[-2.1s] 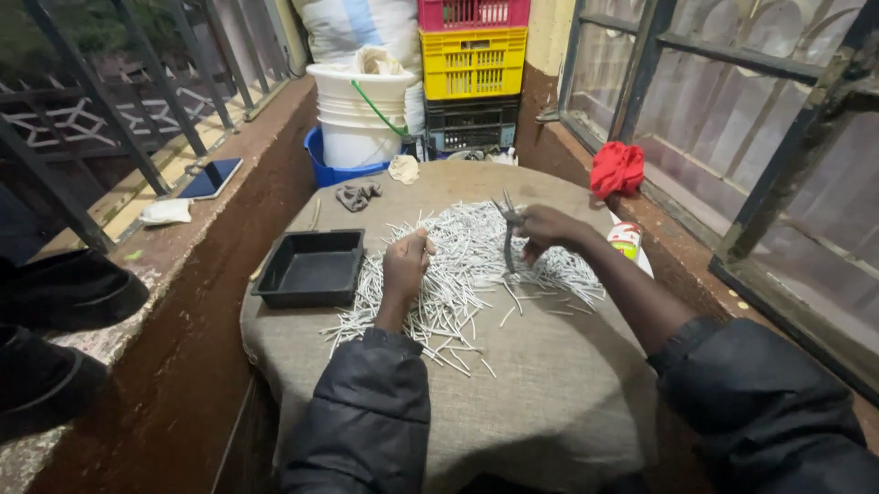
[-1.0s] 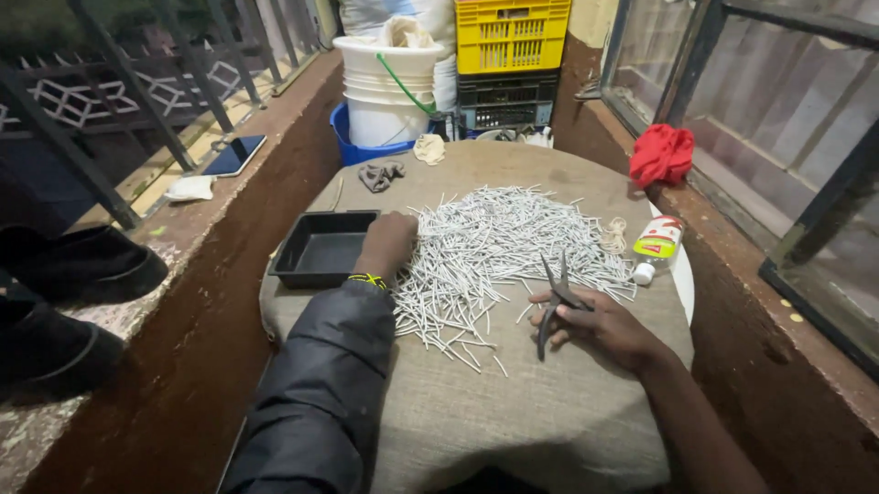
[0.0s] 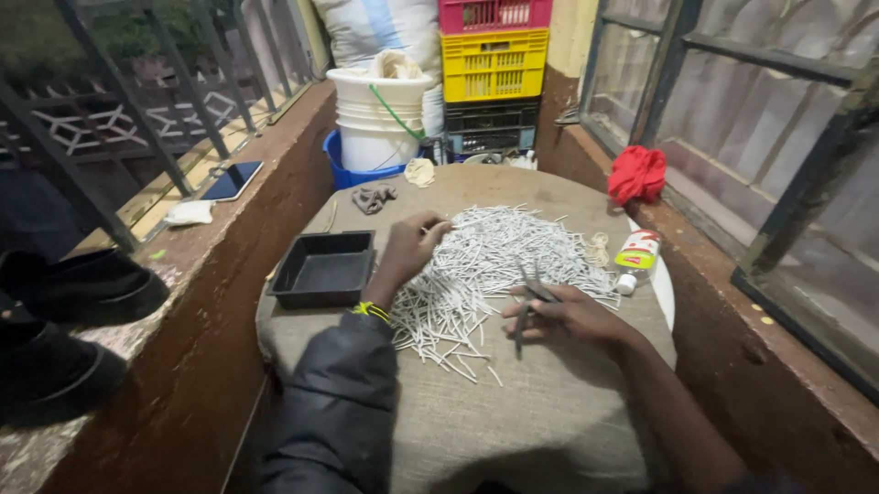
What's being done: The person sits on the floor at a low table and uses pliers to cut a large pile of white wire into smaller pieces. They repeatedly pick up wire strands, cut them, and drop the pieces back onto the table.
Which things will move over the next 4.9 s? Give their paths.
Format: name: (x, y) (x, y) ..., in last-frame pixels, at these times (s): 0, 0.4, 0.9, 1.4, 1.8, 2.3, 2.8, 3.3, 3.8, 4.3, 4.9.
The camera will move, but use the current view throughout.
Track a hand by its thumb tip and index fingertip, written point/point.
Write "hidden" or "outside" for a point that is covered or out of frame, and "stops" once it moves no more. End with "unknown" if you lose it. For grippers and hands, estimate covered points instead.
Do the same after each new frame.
dark long-nose pliers: (530, 295) (508, 264) (497, 255) (491, 261) (493, 249) (490, 251) (487, 249) (504, 251) (500, 245) (492, 245) (500, 244)
short white wire piece: (434, 229) (479, 239) (477, 249) (474, 258) (477, 252) (477, 250) (474, 248) (462, 243) (461, 241) (465, 247) (455, 244)
left hand: (453, 224)/(452, 225) (486, 238)/(478, 234) (479, 249)/(478, 252) (478, 250)/(475, 254) (477, 246)/(476, 251) (475, 245)/(473, 250) (471, 244)/(470, 249) (464, 239)/(466, 246) (464, 237)/(467, 243) (462, 235)/(465, 261) (449, 240)/(449, 263)
right hand: (526, 306)/(504, 292) (508, 278)/(507, 280) (497, 266)/(497, 271) (464, 284)/(480, 298) (480, 267)/(493, 281) (486, 263)/(498, 284) (486, 262)/(503, 279) (524, 286)/(523, 272) (494, 248)/(483, 253) (488, 247)/(477, 252) (518, 260)/(516, 258)

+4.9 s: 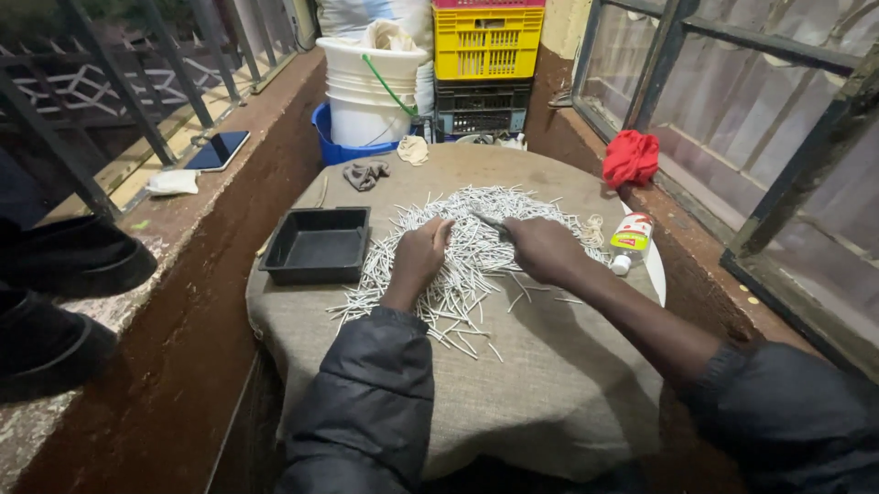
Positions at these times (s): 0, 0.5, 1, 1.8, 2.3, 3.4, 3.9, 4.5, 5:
dark long-nose pliers: (497, 226) (502, 236) (500, 221) (550, 186) (563, 207) (556, 272) (557, 273) (538, 258) (515, 245)
short white wire piece: (452, 225) (465, 232) (467, 236) (463, 226) hidden hidden hidden hidden hidden
short white wire piece: hidden hidden hidden hidden hidden hidden hidden (496, 224) (504, 242)
left hand: (447, 220)/(446, 244) (466, 227)/(463, 245) (469, 238)/(465, 250) (457, 223)/(463, 241) (500, 198)/(502, 190) (428, 218)/(425, 212) (381, 213)/(399, 166) (487, 224)/(494, 230) (496, 243)/(495, 248)
right hand: (515, 242)/(513, 241) (493, 240)/(486, 252) (516, 236)/(514, 238) (569, 194)/(565, 202) (572, 228)/(563, 244) (547, 283)/(526, 286) (547, 284)/(525, 282) (534, 269)/(528, 280) (500, 259)/(500, 253)

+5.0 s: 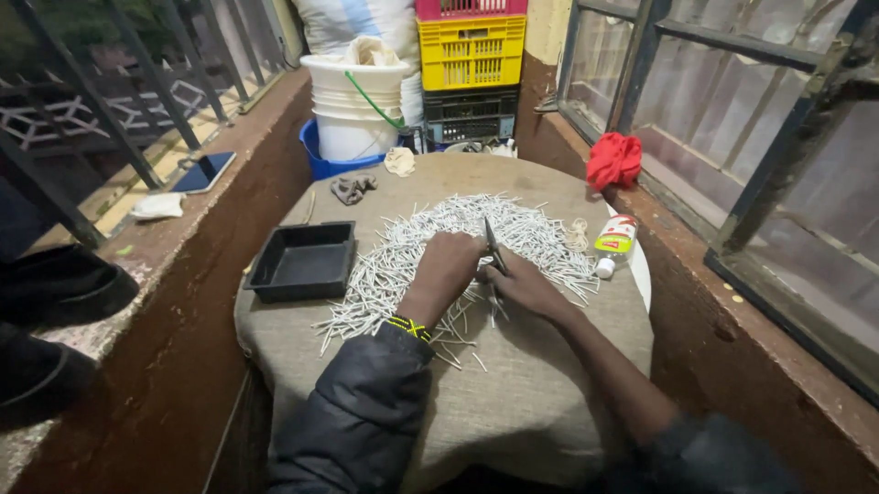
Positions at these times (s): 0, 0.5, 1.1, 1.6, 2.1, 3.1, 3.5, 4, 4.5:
dark long-nose pliers: (494, 252) (485, 245) (474, 244) (471, 244) (472, 241) (471, 250) (489, 234) (474, 247) (485, 249)
short white wire piece: (485, 250) (473, 252) (462, 251) (461, 252) (466, 254) (462, 253) (461, 249) stops
left hand: (477, 251)/(476, 257) (465, 257)/(461, 260) (459, 245)/(462, 257) (458, 247)/(458, 260) (459, 243)/(464, 257) (454, 240)/(466, 254) (453, 242)/(465, 256) (451, 241)/(458, 261) (440, 236)/(455, 249)
right hand: (480, 268)/(481, 261) (468, 268)/(483, 290) (464, 261)/(480, 280) (470, 262)/(481, 279) (474, 263)/(491, 268) (481, 284)/(482, 285) (482, 246)/(487, 252) (469, 246)/(463, 259) (477, 260)/(477, 266)

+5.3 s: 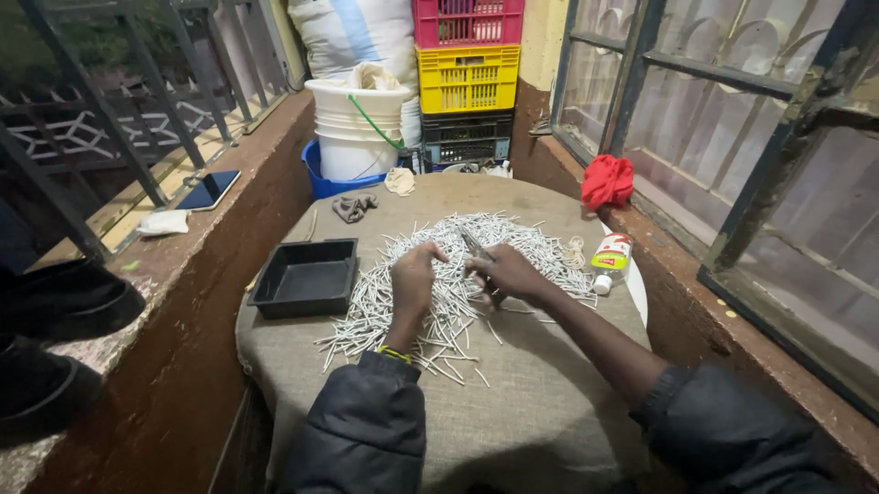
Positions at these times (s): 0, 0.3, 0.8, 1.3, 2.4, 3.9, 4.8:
left hand: (429, 254)/(443, 269) (433, 247)/(411, 242) (448, 255)/(448, 269) (460, 272)/(463, 273) (458, 264)/(462, 269) (454, 257)/(465, 269) (451, 256)/(458, 283)
right hand: (470, 259)/(470, 275) (469, 257)/(474, 273) (477, 269)/(485, 273) (470, 282)/(482, 287) (476, 275)/(487, 287) (492, 267)/(497, 284) (474, 275)/(479, 292)

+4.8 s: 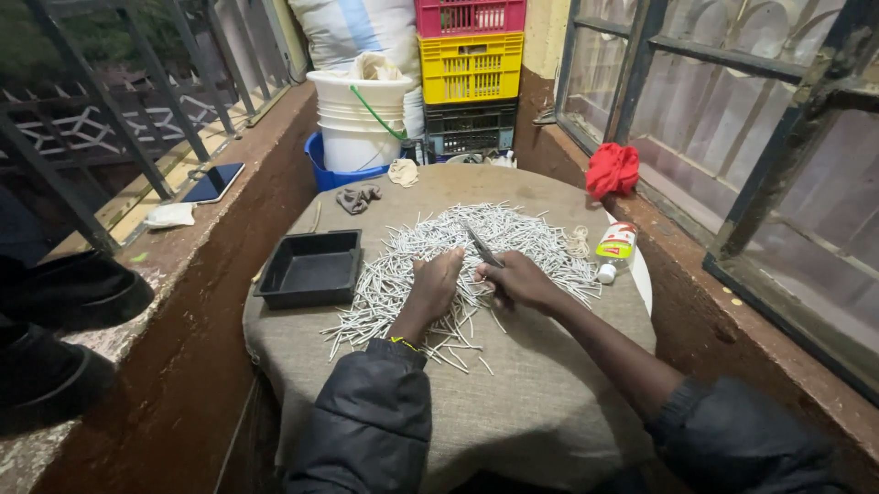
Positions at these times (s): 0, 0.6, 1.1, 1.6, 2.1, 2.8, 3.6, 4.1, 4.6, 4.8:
dark long-nose pliers: (488, 257) (504, 237) (496, 241) (490, 241) (476, 243) (491, 238) (549, 208) (557, 249) (562, 275) (563, 278)
left hand: (456, 246)/(463, 274) (446, 246)/(450, 271) (448, 249)/(448, 281) (458, 253)/(455, 280) (454, 250)/(450, 276) (455, 247)/(450, 272) (451, 247)/(450, 274) (474, 222)/(476, 238) (473, 246)/(475, 243) (486, 242)/(485, 240)
right hand: (478, 266)/(484, 282) (496, 247)/(489, 244) (502, 261)/(505, 264) (514, 259)/(520, 269) (503, 262)/(500, 258) (493, 256)/(501, 273) (557, 231)/(566, 227) (548, 254)/(536, 254) (548, 275)/(532, 277) (548, 277)/(530, 280)

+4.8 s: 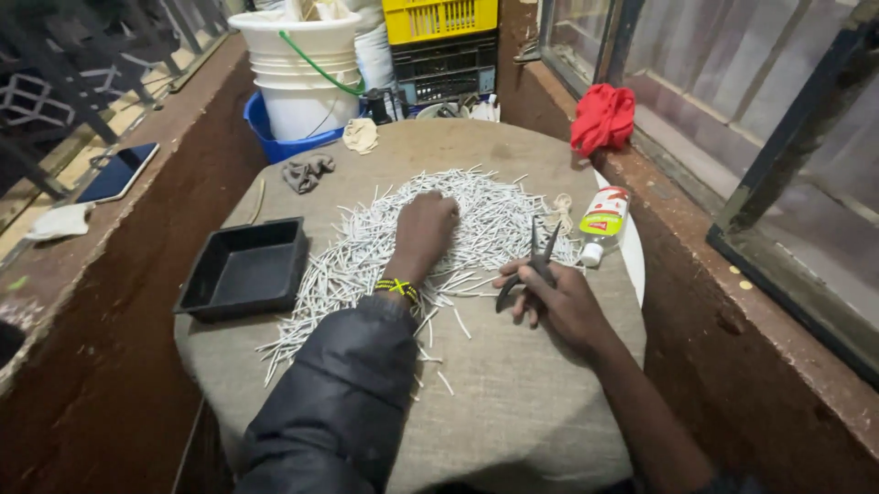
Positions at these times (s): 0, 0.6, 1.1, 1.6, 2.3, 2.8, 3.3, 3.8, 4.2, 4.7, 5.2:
dark long-nose pliers: (537, 265) (523, 275) (452, 255) (454, 252) (446, 249) (434, 245) (436, 245) (438, 247) (457, 230) (453, 241) (443, 215)
short white wire piece: hidden (397, 196) (417, 248) (421, 266) (423, 258) (417, 256) (412, 259) (410, 255) (387, 242) (396, 246) (363, 238)
left hand: (453, 216)/(451, 214) (394, 198)/(402, 198) (413, 243)/(419, 242) (414, 248)/(423, 247) (411, 252)/(419, 260) (401, 250)/(417, 258) (395, 247)/(411, 251) (396, 245)/(412, 253) (369, 237)/(391, 239) (381, 242)/(400, 242) (352, 237)/(365, 236)
right hand: (517, 266)/(499, 267) (509, 274)/(491, 277) (436, 272)/(453, 280) (421, 281)/(434, 272) (429, 261)/(438, 289) (421, 265)/(435, 296) (417, 267)/(422, 285) (427, 271)/(424, 287) (442, 246)/(440, 260) (440, 253)/(449, 267) (435, 237)/(446, 251)

